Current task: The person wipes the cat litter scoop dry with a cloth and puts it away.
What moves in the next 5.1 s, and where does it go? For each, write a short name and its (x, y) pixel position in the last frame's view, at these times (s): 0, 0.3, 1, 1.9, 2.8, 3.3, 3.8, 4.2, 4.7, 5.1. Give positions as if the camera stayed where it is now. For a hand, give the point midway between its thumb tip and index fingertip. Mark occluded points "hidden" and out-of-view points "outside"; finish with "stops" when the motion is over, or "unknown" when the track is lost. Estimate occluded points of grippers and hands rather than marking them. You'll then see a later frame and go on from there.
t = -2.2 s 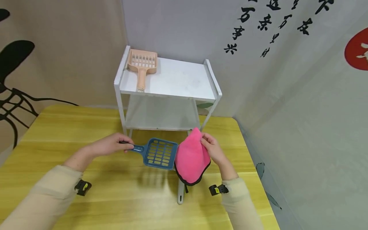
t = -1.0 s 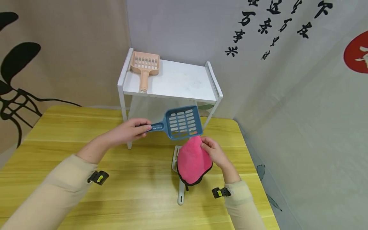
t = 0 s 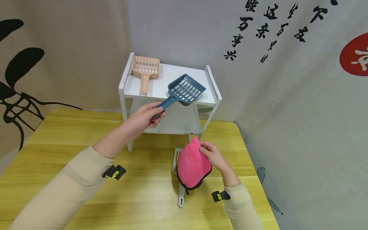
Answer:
blue litter scoop: (182, 93) (181, 86) (178, 82) (174, 77) (173, 74) stops
pink cloth with black trim: (193, 165) (192, 165) (191, 166) (190, 167) (193, 168) (195, 167) (199, 166) (201, 166) (204, 166) (208, 168)
left hand: (162, 109) (171, 105) (175, 107) (177, 103) (176, 102) (167, 123) (167, 154) (171, 166) (172, 173) (174, 177)
right hand: (195, 147) (192, 148) (190, 149) (189, 149) (193, 150) (195, 149) (200, 149) (203, 148) (206, 149) (210, 151)

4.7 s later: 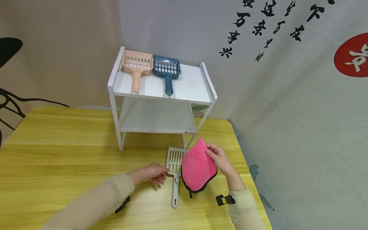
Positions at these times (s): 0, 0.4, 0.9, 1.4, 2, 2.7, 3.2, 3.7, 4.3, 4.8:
white litter scoop: (177, 170) (177, 170) (177, 170) (178, 169) (174, 164) (162, 166) (161, 165) (170, 170) (166, 168) (172, 168)
pink cloth with black trim: (198, 167) (203, 169) (203, 170) (203, 170) (202, 168) (198, 164) (197, 162) (193, 167) (182, 176) (192, 176)
left hand: (165, 174) (168, 177) (171, 179) (173, 179) (166, 175) (149, 169) (144, 165) (152, 166) (155, 165) (155, 165)
right hand: (200, 149) (205, 150) (205, 152) (206, 152) (203, 151) (204, 151) (200, 148) (185, 153) (169, 170) (179, 168)

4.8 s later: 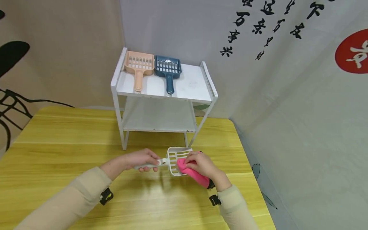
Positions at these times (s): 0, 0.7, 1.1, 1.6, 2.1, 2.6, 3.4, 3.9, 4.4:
white litter scoop: (172, 162) (173, 165) (173, 167) (172, 167) (169, 164) (163, 162) stops
pink cloth with black trim: (194, 174) (206, 165) (184, 162) (191, 168) (205, 168) (200, 164) (182, 169) (187, 169) (193, 167)
left hand: (157, 163) (154, 166) (157, 167) (157, 167) (150, 166) stops
right hand: (181, 166) (193, 152) (173, 156) (178, 159) (193, 155) (192, 150) (173, 156) (178, 154) (190, 149)

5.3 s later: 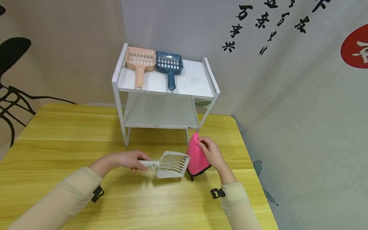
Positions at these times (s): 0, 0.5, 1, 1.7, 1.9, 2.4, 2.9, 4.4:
white litter scoop: (166, 165) (167, 169) (168, 170) (173, 172) (170, 168) (163, 161) (159, 155) (206, 109)
pink cloth with black trim: (197, 157) (192, 166) (199, 165) (179, 156) (183, 152) (194, 163) (201, 164) (202, 167)
left hand: (147, 166) (151, 168) (148, 168) (152, 167) (150, 165) (140, 161) (138, 156) (179, 122)
right hand: (193, 143) (178, 154) (190, 148) (180, 147) (183, 146) (191, 147) (202, 146) (201, 150)

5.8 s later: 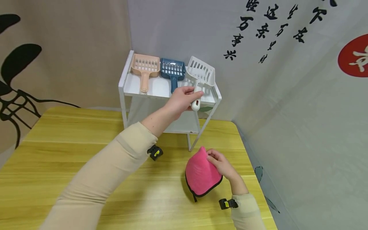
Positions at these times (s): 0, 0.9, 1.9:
white litter scoop: (200, 80) (198, 74) (197, 73)
left hand: (196, 90) (202, 94) (201, 110)

